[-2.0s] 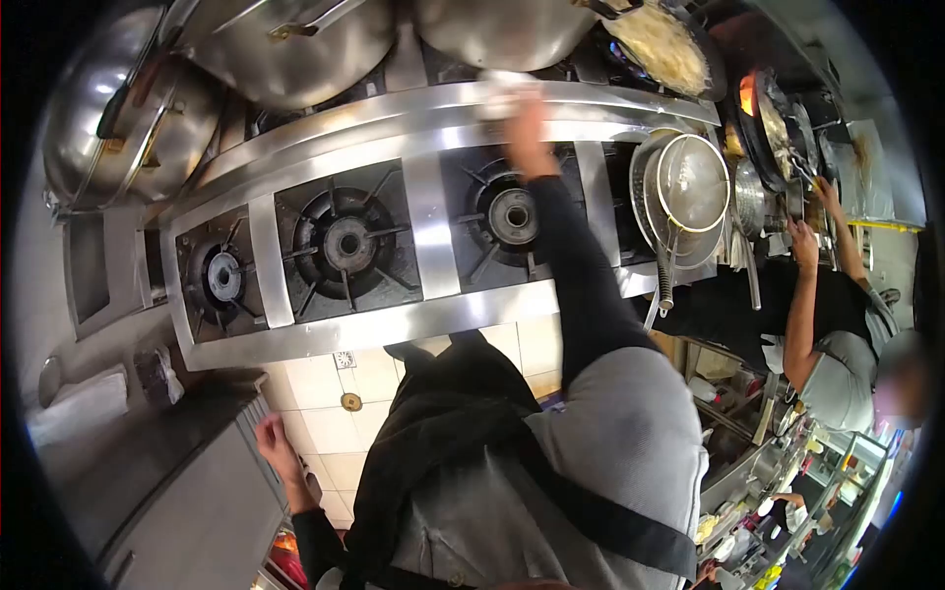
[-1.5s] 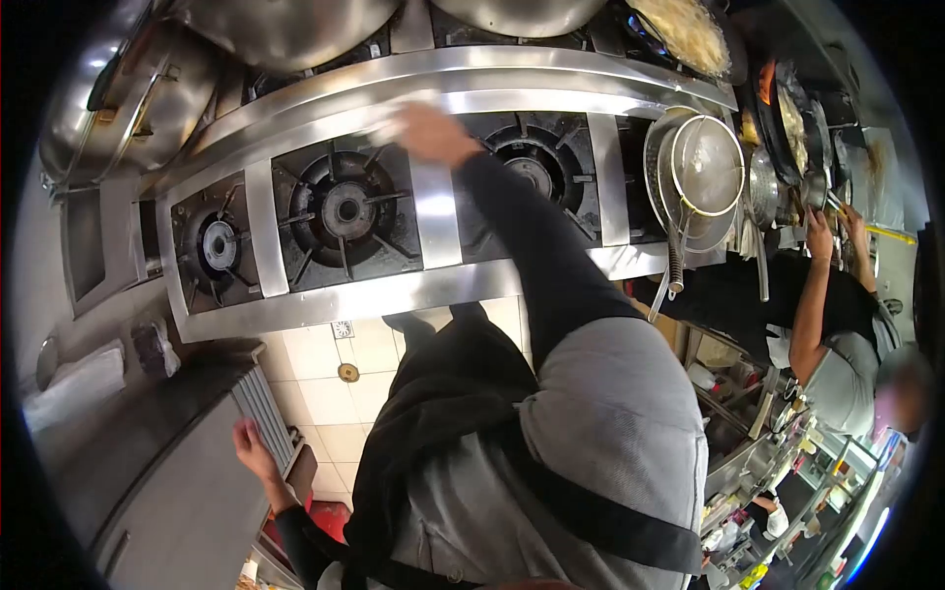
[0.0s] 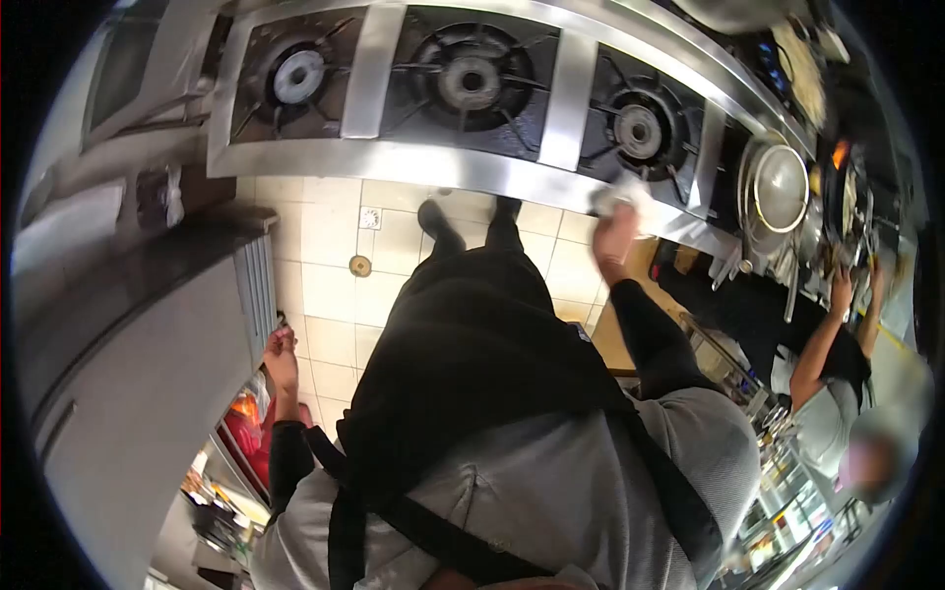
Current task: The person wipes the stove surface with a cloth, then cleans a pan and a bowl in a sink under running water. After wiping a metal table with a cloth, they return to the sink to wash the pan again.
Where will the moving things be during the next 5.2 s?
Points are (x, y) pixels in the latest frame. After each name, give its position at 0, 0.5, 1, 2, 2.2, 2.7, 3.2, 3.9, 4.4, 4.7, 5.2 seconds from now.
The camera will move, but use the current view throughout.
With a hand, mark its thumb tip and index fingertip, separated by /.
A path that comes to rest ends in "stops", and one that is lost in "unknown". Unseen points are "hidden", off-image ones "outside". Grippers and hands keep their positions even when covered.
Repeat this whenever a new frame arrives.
white cloth: (620, 195) (423, 172) outside (223, 75) (244, 156) (284, 175) (636, 226) (745, 263) (644, 236) (647, 270) (763, 147)
left hand: (289, 333)/(291, 329) (295, 364)/(299, 362) (231, 325)/(236, 325) (191, 282)/(194, 279) (190, 275)/(193, 272) (195, 209)/(196, 199) (291, 224)/(294, 216) (452, 245)/(454, 244) (594, 276)/(591, 268) (556, 291)/(552, 283) (467, 301)/(468, 298)
right hand: (605, 213)/(610, 197) (428, 199)/(419, 195) (456, 1)/outside (212, 106)/(213, 99) (262, 181)/(254, 168) (282, 196)/(280, 169) (616, 227)/(639, 219) (733, 264)/(743, 257) (648, 253)/(651, 241) (663, 276)/(652, 256) (765, 133)/(767, 120)

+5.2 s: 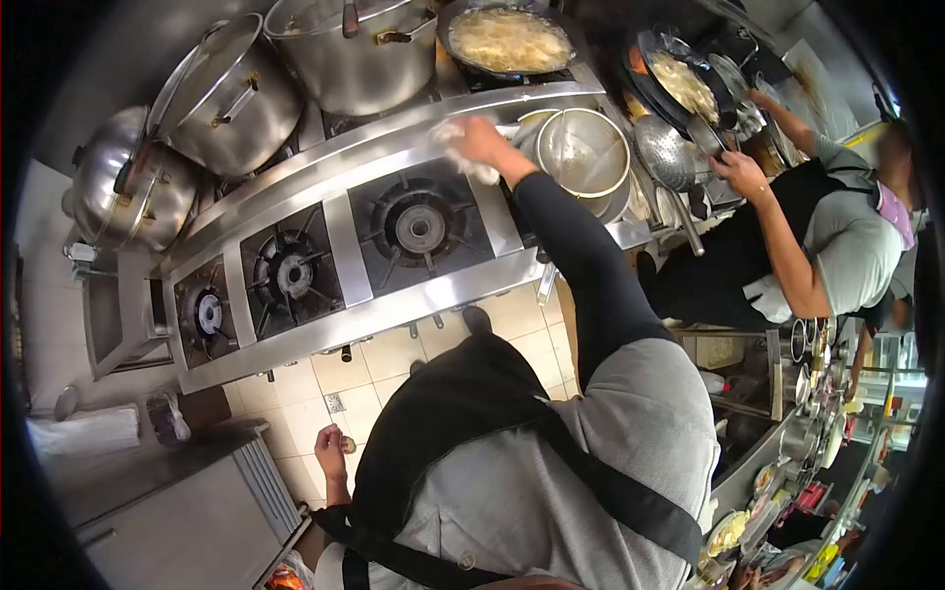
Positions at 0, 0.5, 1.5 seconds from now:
white cloth: (465, 150) (577, 97) (356, 276)
left hand: (335, 429)/(337, 426) (335, 452)/(337, 453) (321, 406)/(323, 405)
right hand: (446, 143)/(448, 129) (575, 88)/(578, 90) (413, 282)/(421, 283)

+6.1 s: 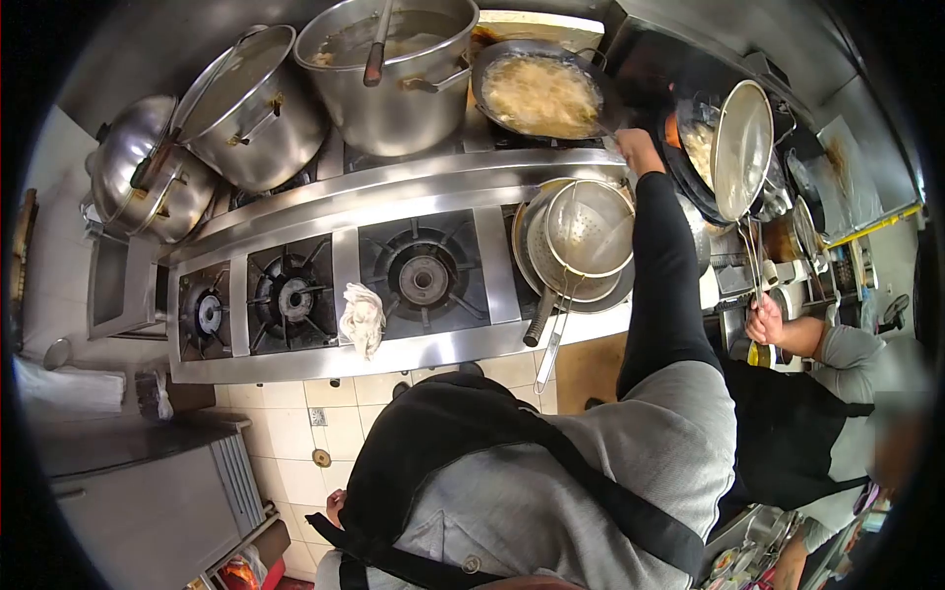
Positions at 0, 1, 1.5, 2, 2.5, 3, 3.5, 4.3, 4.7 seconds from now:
long metal spoon: (602, 136) (588, 79) (521, 74) (524, 108) (573, 135) (583, 132) (613, 124) (603, 131) (560, 98)
right hand: (618, 145)/(623, 149) (612, 87)/(611, 83) (536, 77)/(540, 79) (561, 115)/(557, 110) (614, 134)/(618, 134) (615, 145)/(617, 143) (632, 135)/(634, 143) (623, 146)/(624, 153) (590, 114)/(591, 113)

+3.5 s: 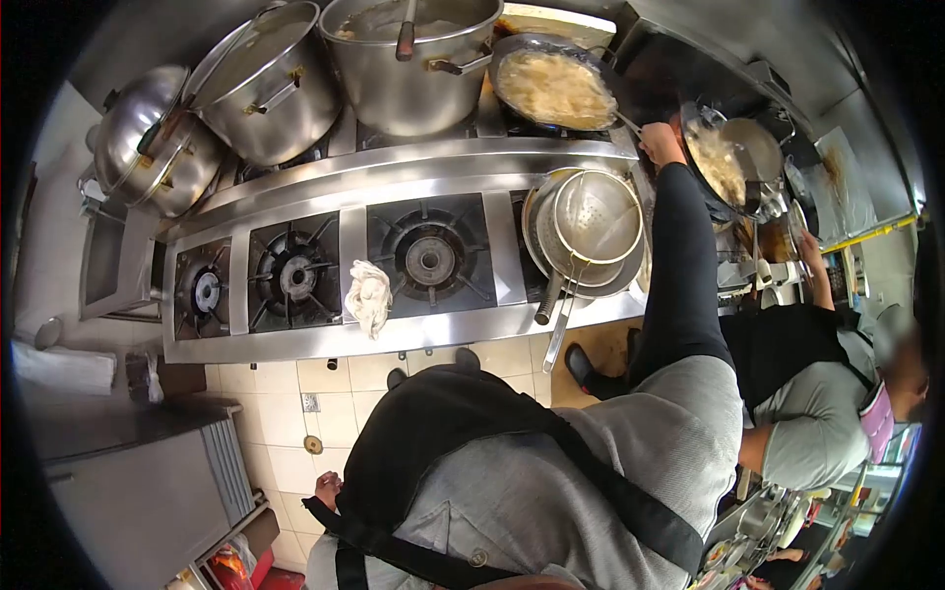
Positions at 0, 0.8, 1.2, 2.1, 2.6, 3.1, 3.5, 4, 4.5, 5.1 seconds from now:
long metal spoon: (623, 118) (614, 124) (577, 88) (602, 90) (602, 82) (606, 286) (584, 336) hidden hidden hidden
left hand: (334, 472)/(333, 475) (340, 468)/(339, 471) (335, 459)/(334, 462) (348, 482)/(348, 484) (342, 474)/(341, 475) (311, 433)/(311, 433) (307, 446)/(309, 446) (335, 514)/(334, 515) (296, 505)/(300, 508) (193, 468)/(192, 466)
right hand: (641, 130)/(642, 137) (632, 140)/(632, 146) (606, 105)/(606, 105) (613, 98)/(613, 95) (617, 109)/(615, 116) (614, 336)/(603, 348) (593, 344)/(589, 348) (392, 353)/(393, 340) (287, 431)/(285, 425) (204, 414)/(204, 410)

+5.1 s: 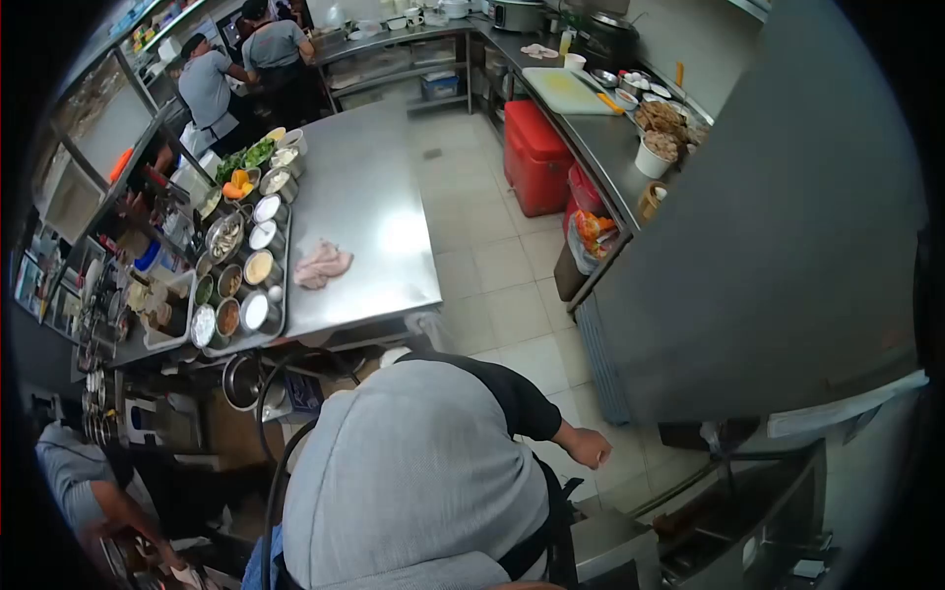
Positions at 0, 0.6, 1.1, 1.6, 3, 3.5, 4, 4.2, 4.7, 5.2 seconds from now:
metal bowl with white residue: hidden (747, 557) (747, 557) (747, 557) (747, 552) (773, 553) (769, 562) (778, 565) (785, 564) (784, 558)
left hand: (590, 469)/(597, 462) (719, 537)/(725, 535) (731, 512)/(733, 512) (778, 563)/(785, 560) (748, 539)/(752, 534) (773, 557)/(772, 558) (776, 552)/(774, 556) (782, 566)/(780, 571) (789, 552)/(786, 551) (787, 555)/(788, 554)
right hand: (567, 534)/(572, 532) (689, 563)/(693, 564) outside outside (786, 557)/(782, 555) (808, 553)/(805, 553) (799, 565)/(798, 564) (797, 576)/(793, 576) (795, 567)/(790, 567) (782, 566)/(778, 568)

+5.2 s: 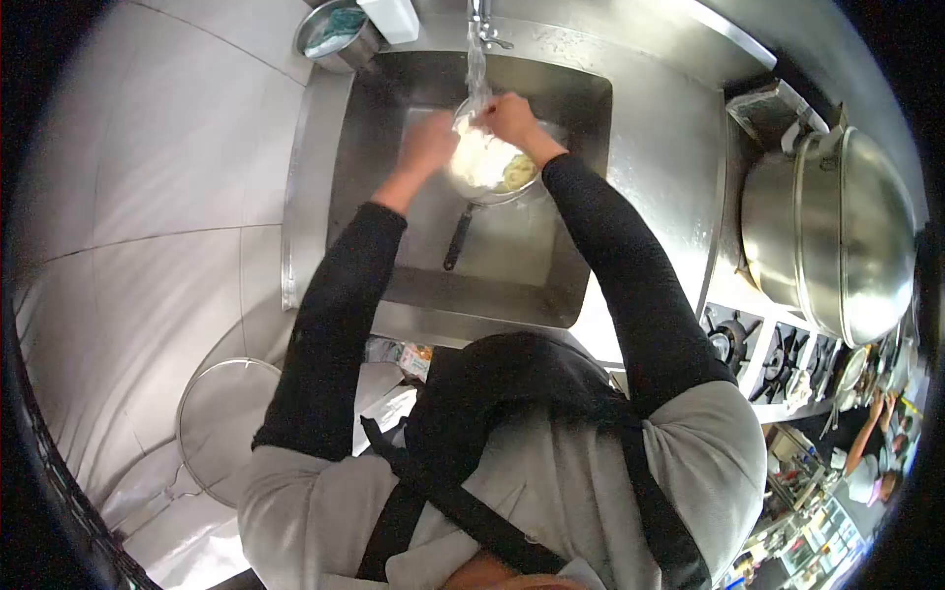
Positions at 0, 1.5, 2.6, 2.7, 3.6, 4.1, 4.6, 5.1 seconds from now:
metal bowl with white residue: (480, 149) (482, 140) (458, 166) (468, 170) (445, 146) (426, 130) (499, 145) (467, 146)
gray-blue scouring pad: (329, 44) (329, 44) (329, 44) (329, 44) (329, 44) (409, 75) (464, 131) (452, 145)
left hand: (455, 131)/(448, 126) (454, 128)/(452, 123) (439, 185)/(421, 146) (434, 178)/(426, 146) (421, 172)/(413, 155) (418, 166)/(391, 140) (496, 176)/(462, 132) (448, 180)/(439, 153)
right hand: (479, 113)/(485, 114) (489, 103)/(490, 103) (471, 177)/(475, 174) (472, 152)/(476, 151) (345, 38)/(346, 37) (415, 53)/(418, 48) (464, 168)/(470, 160) (446, 172)/(450, 154)

